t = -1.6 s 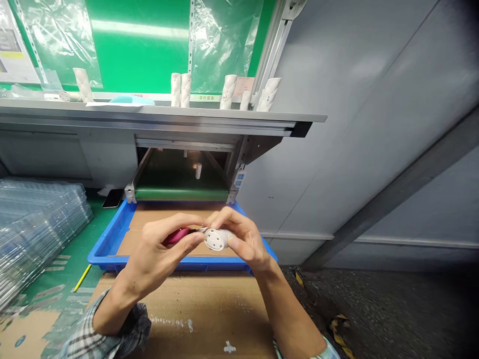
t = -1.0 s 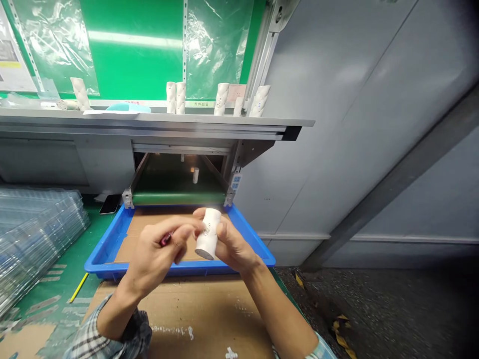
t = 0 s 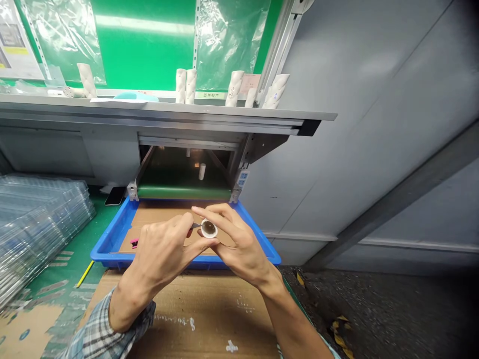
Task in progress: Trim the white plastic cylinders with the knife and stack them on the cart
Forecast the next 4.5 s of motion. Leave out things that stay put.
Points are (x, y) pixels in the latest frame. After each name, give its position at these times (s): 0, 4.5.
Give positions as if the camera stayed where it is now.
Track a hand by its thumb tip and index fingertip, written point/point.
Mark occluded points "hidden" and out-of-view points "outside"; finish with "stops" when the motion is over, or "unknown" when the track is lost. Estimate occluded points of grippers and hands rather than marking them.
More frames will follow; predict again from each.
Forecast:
white plastic cylinder: (202, 172) (208, 218)
left hand: (211, 234)/(187, 234) (149, 298)/(153, 261)
right hand: (206, 232)/(191, 209) (214, 207)/(205, 213)

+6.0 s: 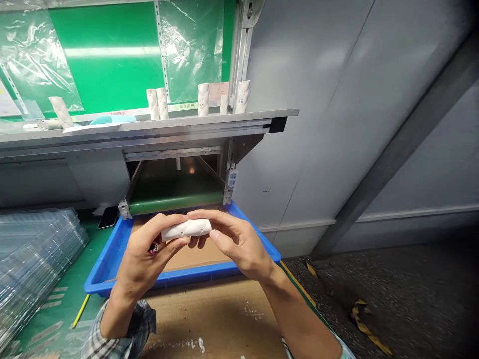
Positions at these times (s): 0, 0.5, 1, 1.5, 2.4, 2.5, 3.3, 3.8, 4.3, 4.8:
pink-handled craft knife: (154, 246) (154, 249) (154, 246) (156, 243) (111, 259) (111, 258) (112, 254) (157, 243) (154, 245) (163, 249)
left hand: (185, 238)/(185, 221) (187, 239)/(189, 223) (187, 240)/(188, 224) (186, 234)/(185, 218) (185, 235)/(178, 220) (185, 235)/(178, 220) (188, 235)/(181, 218) (180, 231)/(180, 215) (178, 231)/(179, 217) (184, 234)/(181, 222)
right hand: (206, 232)/(187, 218) (207, 234)/(189, 221) (210, 238)/(189, 221) (199, 237)/(189, 216) (199, 232)/(190, 219) (199, 232)/(190, 220) (201, 231)/(194, 218) (197, 231)/(193, 208) (198, 231)/(192, 204) (185, 236)/(184, 220)

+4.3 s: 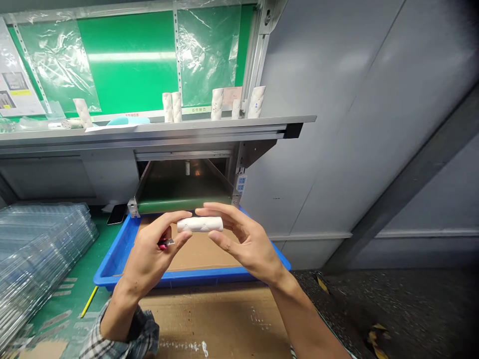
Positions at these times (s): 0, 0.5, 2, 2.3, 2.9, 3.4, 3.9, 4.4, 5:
pink-handled craft knife: (164, 243) (172, 248) (126, 259) (176, 237) (125, 252) (124, 253) (127, 252) (181, 225) (173, 242)
white plastic cylinder: (200, 224) (196, 229) (195, 234) (194, 231) (194, 239) (195, 238) (193, 234) (201, 228) (198, 234)
left hand: (188, 231)/(188, 217) (193, 235)/(191, 223) (195, 238)/(183, 246) (191, 237)/(188, 233) (201, 246)/(180, 240) (201, 244)/(181, 244) (198, 240)/(192, 236) (181, 231)/(188, 211) (186, 238)/(196, 223)
right hand: (208, 233)/(203, 206) (194, 237)/(194, 221) (197, 238)/(190, 226) (195, 245)/(192, 222) (194, 248)/(179, 224) (196, 246)/(182, 223) (192, 246)/(187, 225) (199, 235)/(197, 218) (201, 239)/(193, 225)

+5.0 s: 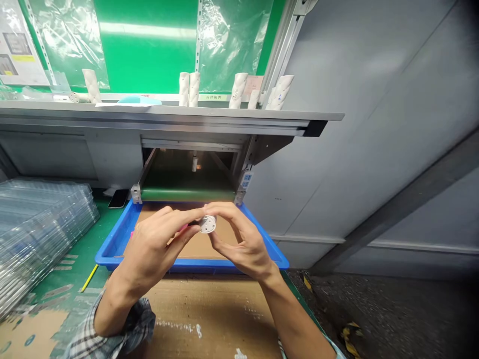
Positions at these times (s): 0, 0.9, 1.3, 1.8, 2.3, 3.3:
pink-handled craft knife: (182, 229) (172, 233) (180, 231) (123, 257) (176, 233) (116, 248)
left hand: (196, 227)/(207, 213) (192, 226)/(205, 217) (193, 228)/(205, 214) (196, 231)/(204, 214) (191, 228)/(202, 215) (186, 222)/(193, 207)

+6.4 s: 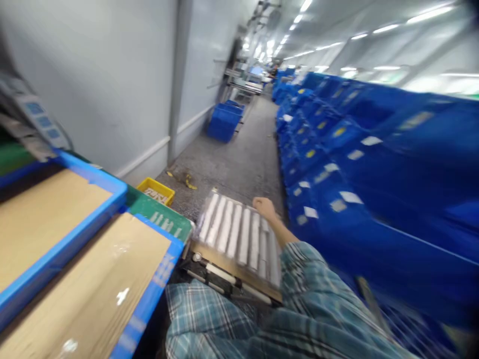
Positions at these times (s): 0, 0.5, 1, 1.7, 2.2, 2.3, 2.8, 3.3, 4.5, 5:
right hand: (247, 202)/(249, 197) (82, 170)/(95, 167) outside unknown

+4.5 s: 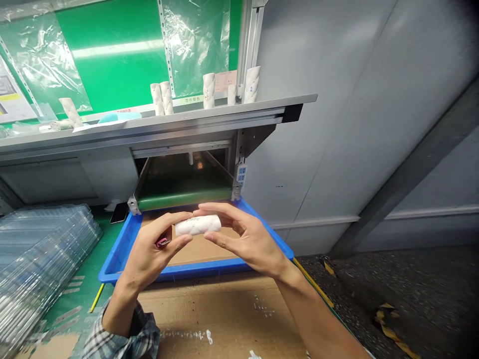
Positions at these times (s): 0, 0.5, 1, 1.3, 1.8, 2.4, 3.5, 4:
pink-handled craft knife: (162, 242) (162, 240) (162, 240) (168, 241) (174, 221) (157, 245) stops
white plastic cylinder: (198, 225) (197, 223) (197, 224) (192, 223) (192, 225) (169, 245) (158, 249) (155, 248)
left hand: (190, 234)/(190, 218) (189, 233)/(190, 217) (187, 233)/(189, 219) (191, 231)/(188, 223) (176, 225)/(176, 226) (202, 245)/(178, 245) (199, 245)/(180, 247) (200, 244)/(179, 249)
right hand: (203, 235)/(197, 209) (204, 230)/(200, 208) (204, 232)/(201, 203) (198, 229)/(194, 218) (197, 232)/(193, 214) (201, 244)/(188, 227) (203, 242)/(191, 229) (200, 247)/(192, 226)

